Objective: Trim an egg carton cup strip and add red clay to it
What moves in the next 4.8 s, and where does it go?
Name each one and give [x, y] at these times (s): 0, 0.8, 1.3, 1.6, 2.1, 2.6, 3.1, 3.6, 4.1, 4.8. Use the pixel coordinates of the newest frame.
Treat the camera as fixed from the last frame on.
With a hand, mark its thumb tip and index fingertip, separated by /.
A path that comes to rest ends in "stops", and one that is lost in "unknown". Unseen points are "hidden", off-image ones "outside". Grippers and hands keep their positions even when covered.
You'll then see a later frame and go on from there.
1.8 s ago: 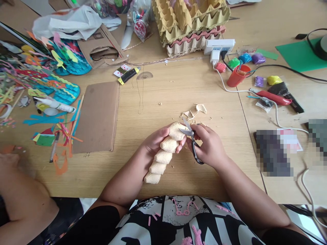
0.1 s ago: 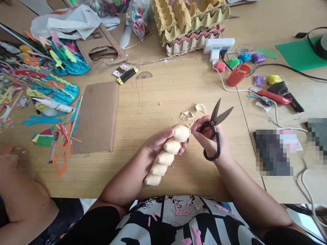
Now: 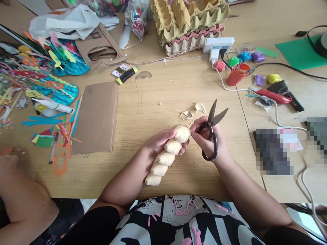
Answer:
beige egg carton cup strip: [168, 154] [166, 151] [166, 152] [166, 152] [166, 151] [172, 152] [187, 133] [175, 112] [166, 107] [164, 121]
black-handled scissors: [211, 127] [194, 133] [193, 134] [194, 134] [205, 126] [210, 123] [232, 118] [215, 120] [204, 126] [212, 123]
left hand: [175, 130]/[187, 137] [174, 129]/[184, 127] [174, 132]/[186, 129] [173, 131]/[185, 130] [171, 130]/[184, 129] [180, 134]/[192, 129] [167, 131]/[191, 133] [171, 122]/[179, 109] [174, 122]/[172, 106] [183, 135]/[183, 117]
right hand: [192, 132]/[197, 125] [189, 137]/[188, 130] [188, 137]/[188, 132] [189, 136]/[188, 132] [191, 131]/[194, 125] [197, 130]/[199, 119] [221, 112]/[225, 110] [199, 121]/[204, 116] [191, 132]/[193, 124] [203, 125]/[202, 118]

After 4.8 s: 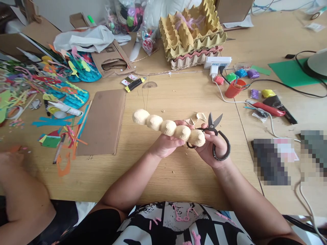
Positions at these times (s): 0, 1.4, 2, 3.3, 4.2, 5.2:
beige egg carton cup strip: [168, 127] [162, 127] [162, 127] [158, 131] [158, 131] [156, 126]
black-handled scissors: [212, 131] [200, 137] [210, 134] [201, 140] stops
left hand: [185, 141]/[185, 124] [177, 135]/[174, 120] [177, 135]/[172, 119] [175, 142]/[170, 125] [175, 143]/[170, 126] [171, 140]/[168, 124]
right hand: [204, 133]/[202, 126] [191, 138]/[196, 130] [198, 135]/[199, 129] [194, 143]/[194, 145] [196, 144]/[197, 148] [196, 139]/[192, 141]

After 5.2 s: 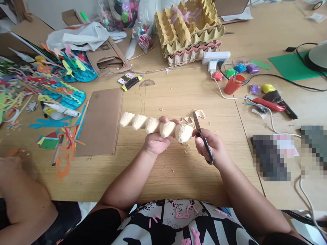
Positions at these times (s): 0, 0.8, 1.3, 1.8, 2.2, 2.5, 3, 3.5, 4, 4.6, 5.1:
beige egg carton cup strip: [153, 125] [174, 110] [168, 112] [172, 113] [171, 113] [169, 113] [168, 113] [163, 109] [167, 111] stops
black-handled scissors: [201, 136] [204, 132] [202, 134] [192, 138] [192, 137] [191, 137] [193, 137] [196, 131] [194, 134] stops
left hand: [169, 139]/[166, 122] [173, 129]/[184, 124] [169, 125]/[180, 118] [172, 129]/[186, 120] [172, 131]/[185, 119] [172, 132]/[183, 118] [173, 133]/[183, 119] [168, 127]/[173, 115] [165, 124]/[176, 117] [166, 126]/[176, 116] [167, 124]/[175, 113]
right hand: [194, 137]/[191, 139] [189, 138]/[193, 131] [191, 137]/[192, 130] [190, 138]/[188, 133] [191, 137]/[188, 132] [190, 138]/[188, 130] [192, 135]/[188, 132] [188, 134]/[193, 128] [189, 136]/[190, 130] [189, 137]/[192, 129] [190, 136]/[193, 129]

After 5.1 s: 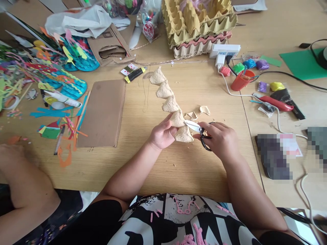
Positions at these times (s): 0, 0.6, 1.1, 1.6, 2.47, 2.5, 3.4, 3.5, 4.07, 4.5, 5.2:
beige egg carton cup strip: [171, 105] [170, 105] [173, 106] [175, 106] [180, 95] [179, 95] [178, 98] [177, 98] [178, 99] [178, 101] [177, 92]
black-handled scissors: [200, 130] [199, 131] [199, 131] [198, 131] [203, 130] [203, 130] [197, 132] [197, 132] [199, 132] [212, 128] [222, 106]
left hand: [173, 119]/[180, 108] [170, 118]/[181, 109] [173, 119]/[181, 110] [176, 124]/[181, 115] [181, 124]/[182, 111] [181, 125]/[181, 110] [183, 128]/[183, 112] [183, 128]/[183, 113] [182, 127]/[182, 113] [180, 125]/[181, 113] [179, 113]/[182, 103]
right hand: [195, 132]/[197, 125] [195, 131]/[197, 128] [193, 131]/[196, 129] [194, 132]/[195, 127] [192, 132]/[198, 131] [191, 132]/[197, 131] [185, 136]/[193, 134] [186, 136]/[193, 135] [190, 135]/[192, 136] [212, 125]/[201, 128] [225, 97]/[210, 107]

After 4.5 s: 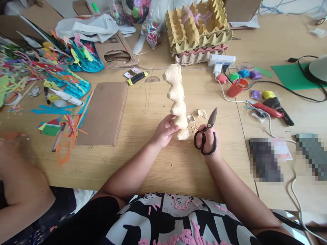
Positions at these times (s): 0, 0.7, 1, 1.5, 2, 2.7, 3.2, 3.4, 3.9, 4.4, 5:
beige egg carton cup strip: [178, 103] [176, 95] [182, 97] [182, 97] [175, 97] [173, 100] [172, 99] [172, 100] [176, 99] [185, 110] [183, 111]
black-handled scissors: [208, 129] [217, 109] [208, 116] [205, 122] [206, 122] [193, 129] [193, 129] [194, 129] [205, 122] [206, 120] [202, 122]
left hand: [178, 125]/[180, 115] [178, 114]/[181, 105] [182, 114]/[184, 107] [180, 113]/[183, 106] [173, 105]/[180, 106] [172, 107]/[180, 102] [172, 106]/[181, 103] [172, 106]/[181, 105] [176, 110]/[181, 106] [184, 120]/[190, 112] [178, 112]/[183, 101]
right hand: [208, 126]/[198, 130] [220, 101]/[207, 110] [204, 111]/[199, 117] [196, 124]/[196, 124] [198, 125]/[194, 124] [185, 131]/[190, 125] [185, 130]/[190, 126] [185, 130]/[190, 126] [195, 123]/[196, 122] [194, 123]/[197, 120] [189, 129]/[192, 125]

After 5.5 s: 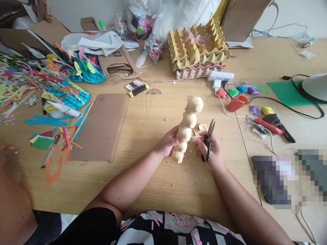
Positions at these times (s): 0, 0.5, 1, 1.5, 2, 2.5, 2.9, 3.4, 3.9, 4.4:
beige egg carton cup strip: [186, 131] [189, 155] [180, 126] [173, 128] stops
black-handled scissors: [208, 138] [228, 135] [220, 136] [212, 139] [199, 141] [198, 142] [199, 141] [198, 141] [201, 140] [202, 140]
left hand: [184, 139]/[187, 131] [184, 163]/[200, 149] [185, 139]/[186, 136] [177, 123]/[186, 128] [166, 118]/[180, 126] [168, 119]/[182, 127] [170, 120]/[183, 127] [169, 119]/[182, 127] [170, 119]/[182, 124] [177, 126]/[182, 120]
right hand: [197, 139]/[199, 136] [218, 139]/[213, 132] [210, 135]/[213, 132] [199, 139]/[203, 134] [189, 143]/[196, 134] [189, 146]/[195, 136] [191, 145]/[197, 135] [191, 143]/[195, 136] [193, 140]/[197, 137] [193, 141]/[198, 136]

